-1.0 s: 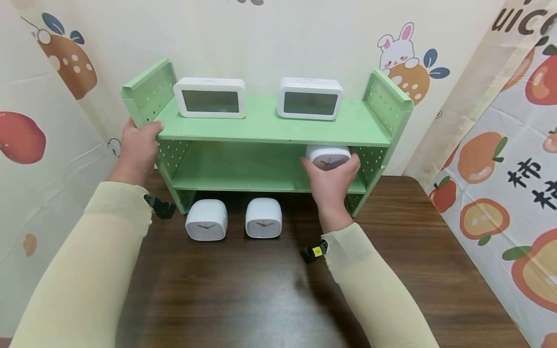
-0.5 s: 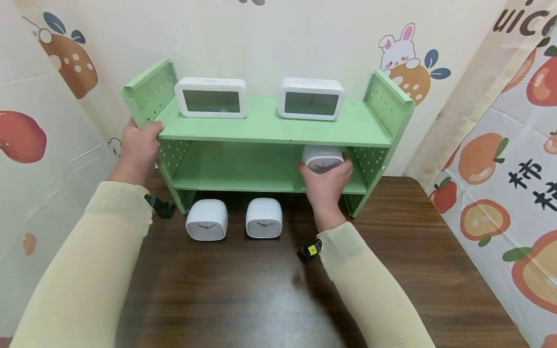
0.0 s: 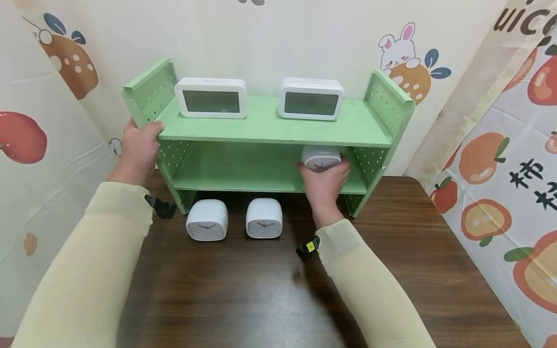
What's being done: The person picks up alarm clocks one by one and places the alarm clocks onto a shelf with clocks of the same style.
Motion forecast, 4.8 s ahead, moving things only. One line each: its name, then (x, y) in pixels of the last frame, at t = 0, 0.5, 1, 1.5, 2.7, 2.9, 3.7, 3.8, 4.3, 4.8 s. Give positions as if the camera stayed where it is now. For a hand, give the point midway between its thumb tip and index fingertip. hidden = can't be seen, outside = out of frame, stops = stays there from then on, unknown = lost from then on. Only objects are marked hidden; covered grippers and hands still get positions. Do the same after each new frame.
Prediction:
left hand: (156, 112) (157, 112) (157, 113) (158, 113) (153, 119) (155, 141) (168, 194) (169, 198) (180, 204) (192, 212)
right hand: (321, 156) (318, 155) (318, 156) (318, 156) (391, 154) (398, 142) (383, 121) stops

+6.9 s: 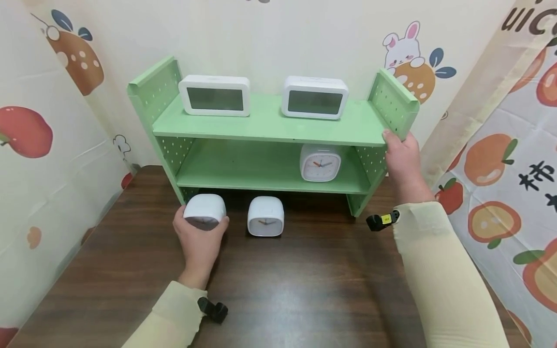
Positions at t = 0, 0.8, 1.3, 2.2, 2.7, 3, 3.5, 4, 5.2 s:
white square analog alarm clock: (205, 213) (199, 204) (199, 187) (202, 165) (206, 158) stops
left hand: (202, 213) (198, 204) (197, 186) (200, 162) (205, 154) (205, 151) stops

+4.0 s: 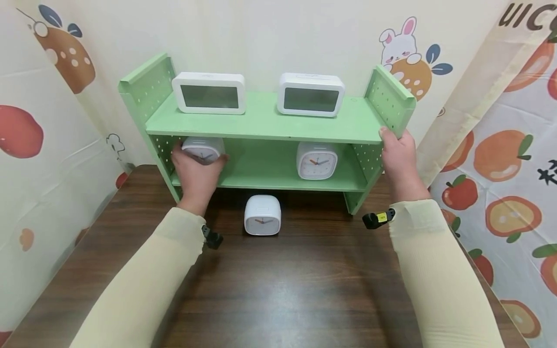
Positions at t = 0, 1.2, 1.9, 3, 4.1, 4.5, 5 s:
left hand: (201, 146) (201, 148) (204, 174) (251, 212) (264, 209) stops

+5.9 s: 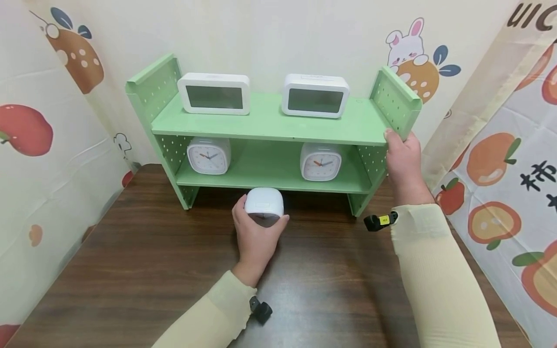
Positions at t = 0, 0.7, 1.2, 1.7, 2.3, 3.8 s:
white square analog alarm clock: (264, 207) (262, 196) (259, 185) (261, 164) (270, 157) (268, 154)
left hand: (265, 206) (262, 195) (259, 184) (262, 162) (271, 154) (269, 146)

